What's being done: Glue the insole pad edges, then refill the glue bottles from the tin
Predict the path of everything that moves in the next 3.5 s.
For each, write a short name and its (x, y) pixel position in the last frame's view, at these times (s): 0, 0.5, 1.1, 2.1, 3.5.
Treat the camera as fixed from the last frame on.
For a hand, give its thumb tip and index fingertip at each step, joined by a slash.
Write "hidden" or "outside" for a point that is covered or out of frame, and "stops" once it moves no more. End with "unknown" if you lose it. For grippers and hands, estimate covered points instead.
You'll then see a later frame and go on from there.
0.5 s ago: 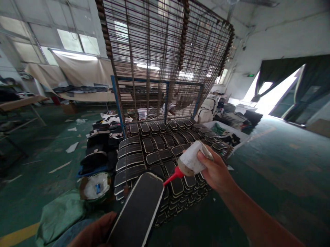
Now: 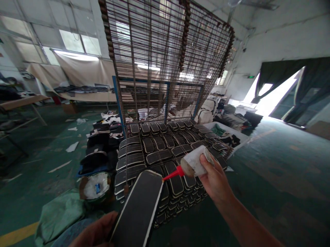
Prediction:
black insole pad with pale edging: hidden (136, 214) (129, 225) (122, 213) (147, 218)
glue squeeze bottle with red nozzle: (195, 163) (191, 176) (182, 195) (176, 215) (193, 192)
white paper wrap: (199, 160) (195, 173) (185, 191) (179, 210) (193, 191)
right hand: (202, 156)/(199, 153) (199, 168)/(195, 164) (189, 186)/(186, 179) (183, 206)/(182, 192) (197, 199)/(205, 179)

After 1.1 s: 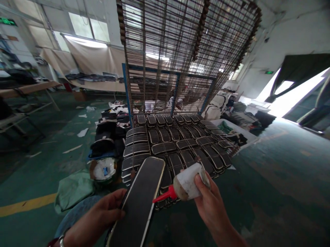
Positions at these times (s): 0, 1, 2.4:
black insole pad with pale edging: (138, 203) (132, 193) (155, 199)
glue squeeze bottle with red nozzle: (189, 183) (183, 200) (202, 181)
white paper wrap: (192, 180) (186, 196) (202, 181)
left hand: (128, 215)/(138, 198) (127, 199)/(131, 184) (147, 209)/(152, 190)
right hand: (197, 176)/(193, 169) (191, 193)/(189, 181) (207, 188)/(215, 171)

